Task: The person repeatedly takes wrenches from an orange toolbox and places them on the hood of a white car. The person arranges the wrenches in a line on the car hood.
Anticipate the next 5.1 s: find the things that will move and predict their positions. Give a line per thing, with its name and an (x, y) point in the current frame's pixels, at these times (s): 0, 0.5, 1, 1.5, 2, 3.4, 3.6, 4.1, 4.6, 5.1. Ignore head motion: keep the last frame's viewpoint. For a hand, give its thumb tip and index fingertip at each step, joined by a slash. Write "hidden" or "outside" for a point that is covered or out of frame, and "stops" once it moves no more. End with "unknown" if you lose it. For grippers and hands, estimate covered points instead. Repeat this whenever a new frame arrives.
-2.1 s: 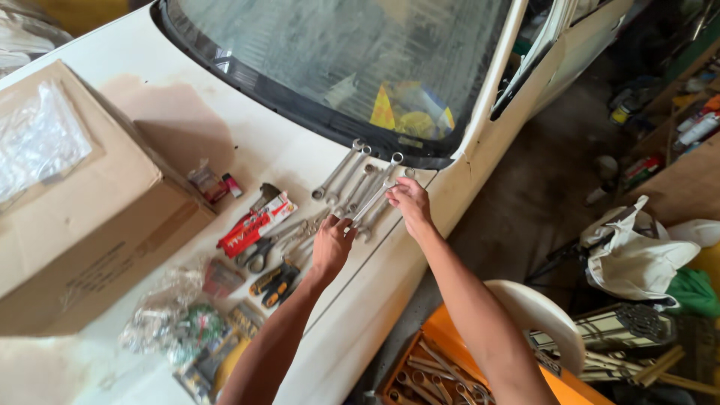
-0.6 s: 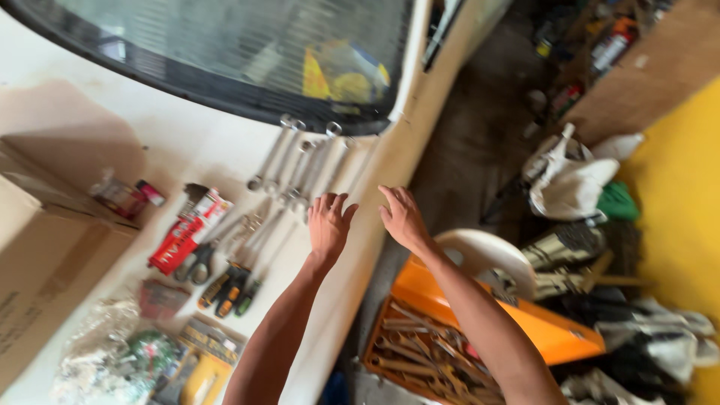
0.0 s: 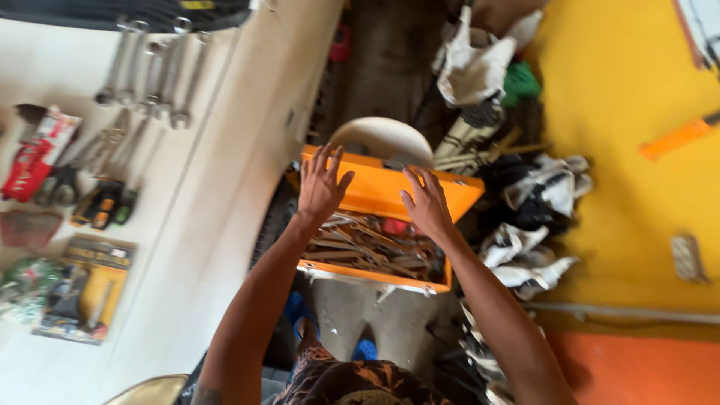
silver combination wrench: hidden hidden hidden hidden (364, 245) (384, 241) (394, 236) (390, 230) (346, 202) (251, 155)
left hand: (352, 172)/(340, 146) (362, 212)/(358, 192) (344, 227)/(343, 217) (344, 252)/(343, 249) (349, 255)/(349, 253) (354, 240)/(354, 235) (363, 245)/(360, 226) (351, 240)/(347, 229) (317, 224)/(314, 216) (239, 189)/(233, 187)
right hand: (401, 193)/(407, 169) (433, 231)/(438, 214) (419, 249)/(419, 239) (399, 260)/(399, 253) (377, 262)/(382, 254) (417, 236)/(412, 242) (427, 229)/(422, 232) (421, 229)/(420, 212) (384, 174)/(386, 181) (291, 122)/(284, 120)

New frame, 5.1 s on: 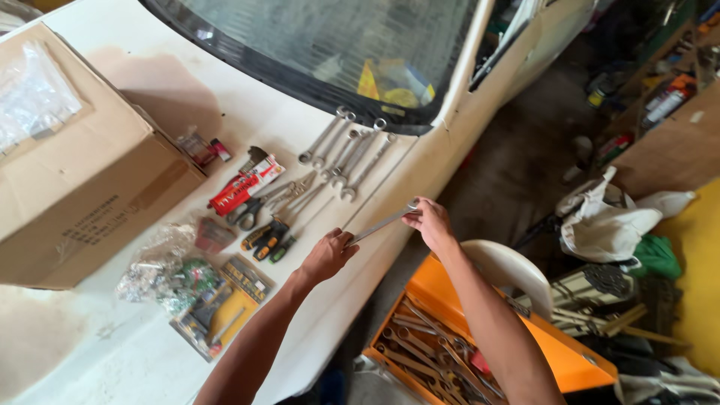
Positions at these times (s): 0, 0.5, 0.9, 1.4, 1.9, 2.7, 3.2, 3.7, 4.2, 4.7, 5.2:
silver combination wrench: (382, 223) (355, 168) (347, 156) (348, 155) (349, 144) (339, 139) stops
left hand: (357, 247)/(350, 242) (333, 197)/(331, 189) (332, 186)/(329, 176) (337, 182)/(332, 173) (336, 178)/(331, 166) (420, 212)/(421, 196) (467, 305)/(469, 291) (456, 318)/(457, 312) (427, 343)/(426, 344) (420, 350)/(425, 349) (420, 352)/(422, 351)
right hand: (420, 203)/(413, 199) (383, 152)/(389, 144) (374, 145)/(373, 138) (372, 145)/(373, 143) (376, 166)/(379, 153) (457, 264)/(466, 241) (508, 360)/(517, 342) (509, 384)/(511, 371) (482, 384)/(479, 374) (465, 381)/(462, 377) (464, 387)/(460, 383)

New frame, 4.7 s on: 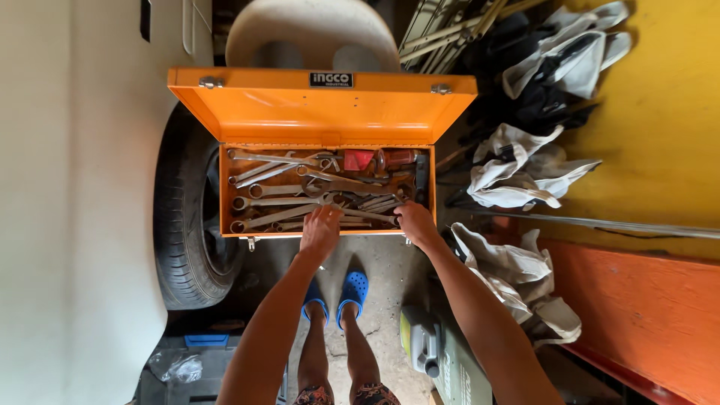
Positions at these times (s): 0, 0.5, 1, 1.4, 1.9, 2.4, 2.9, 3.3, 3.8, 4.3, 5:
silver ratcheting wrench: (367, 215) (365, 216) (367, 219) (376, 218) (395, 240) (367, 270) (324, 224) (277, 233) (126, 158) outside outside
left hand: (336, 220)/(340, 214) (336, 223)/(339, 218) (331, 226)/(329, 208) (332, 227)/(334, 218) (364, 261)/(364, 256) (343, 225)/(348, 217) (318, 245)/(311, 231) (262, 258)/(259, 250) (97, 214)/(92, 200) outside outside
right hand: (400, 216)/(396, 212) (402, 220)/(398, 217) (399, 213)/(401, 205) (429, 202)/(420, 201) (437, 193)/(428, 196) (348, 223)/(344, 218) (346, 187)/(341, 187) (310, 209)/(299, 168) (192, 112)/(178, 73) outside outside

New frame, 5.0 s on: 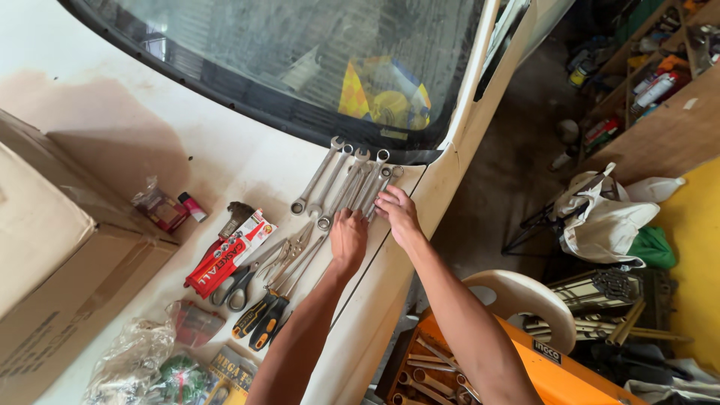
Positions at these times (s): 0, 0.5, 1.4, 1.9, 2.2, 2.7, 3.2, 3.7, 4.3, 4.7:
silver ratcheting wrench: (374, 196) (377, 199) (368, 216) (360, 225) (353, 213) (337, 188) (336, 195) (334, 185) stops
large silver combination wrench: (385, 194) (385, 194) (383, 205) (379, 212) (379, 212) (374, 213) (371, 216) (367, 195) stops
left hand: (364, 217)/(360, 217) (367, 221)/(364, 211) (356, 241)/(350, 226) (348, 244)/(341, 239) (340, 236)/(339, 226) (327, 213)/(327, 199) (327, 216)/(324, 203) (378, 225)/(374, 208) (505, 303)/(502, 284) (582, 379)/(574, 348)
right hand: (381, 200)/(387, 186) (377, 216)/(382, 201) (375, 226)/(380, 208) (369, 234)/(373, 214) (373, 227)/(379, 209) (371, 222)/(377, 205) (369, 229)/(373, 212) (389, 232)/(390, 215) (522, 301)/(508, 270) (585, 377)/(547, 343)

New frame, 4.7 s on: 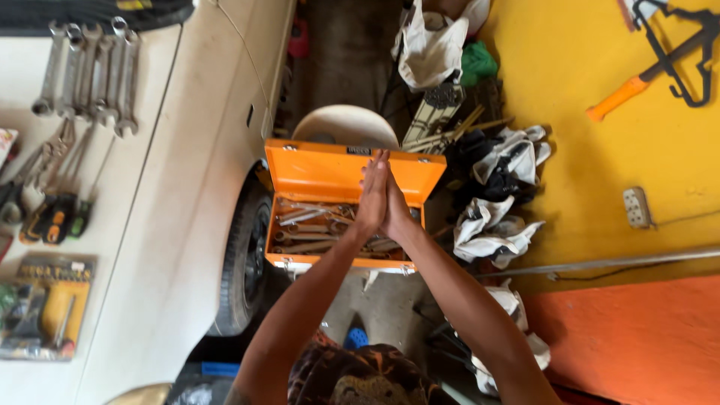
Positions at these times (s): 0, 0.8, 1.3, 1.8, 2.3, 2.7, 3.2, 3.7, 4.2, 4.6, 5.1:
shiny silver combination wrench: hidden hidden hidden (359, 255) (358, 251) (355, 247) (364, 226) (378, 203) (378, 202) (357, 205) (275, 167)
left hand: (379, 168)/(382, 153) (331, 220)/(329, 212) (325, 249)/(323, 247) (333, 250)/(331, 246) (328, 250)/(330, 242) (326, 247)/(327, 241) (330, 226)/(332, 220) (330, 200)/(335, 191) (327, 197)/(331, 190) (307, 205)/(312, 199) (246, 182)/(257, 188)
right hand: (390, 169)/(374, 163) (385, 224)/(381, 217) (381, 251)/(378, 246) (385, 254)/(385, 251) (383, 255)/(385, 250) (383, 252)/(387, 247) (395, 232)/(397, 230) (422, 209)/(421, 206) (424, 201)/(421, 198) (406, 195)/(400, 192) (311, 138)/(314, 141)

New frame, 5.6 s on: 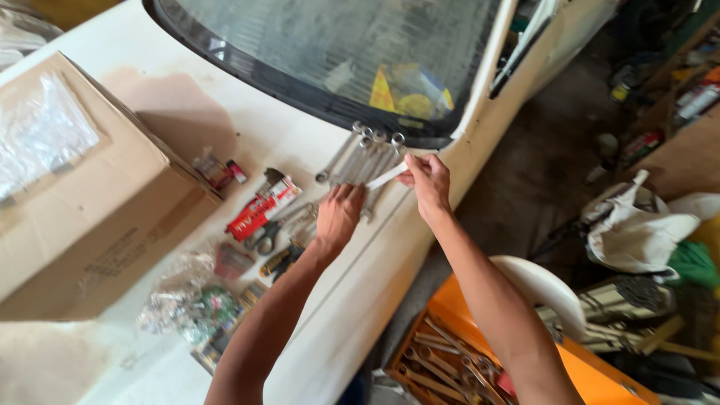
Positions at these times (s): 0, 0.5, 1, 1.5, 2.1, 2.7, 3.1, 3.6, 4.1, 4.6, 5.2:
shiny silver combination wrench: (386, 177) (345, 160) (349, 161) (348, 157) (339, 157) (327, 148) stops
left hand: (363, 199)/(362, 190) (333, 172)/(334, 170) (333, 168)/(333, 169) (337, 170)/(337, 169) (339, 175)/(338, 171) (375, 176)/(376, 165) (461, 222)/(462, 199) (552, 302)/(549, 274) (591, 374)/(577, 337) (570, 372)/(558, 331) (543, 364)/(539, 332)
right hand: (410, 156)/(410, 162) (369, 141)/(373, 139) (375, 163)/(378, 159) (359, 170)/(360, 159) (351, 174)/(359, 157) (385, 181)/(379, 173) (471, 206)/(467, 188) (551, 322)/(529, 299) (599, 375)/(588, 337) (552, 361)/(538, 333) (528, 360)/(542, 338)

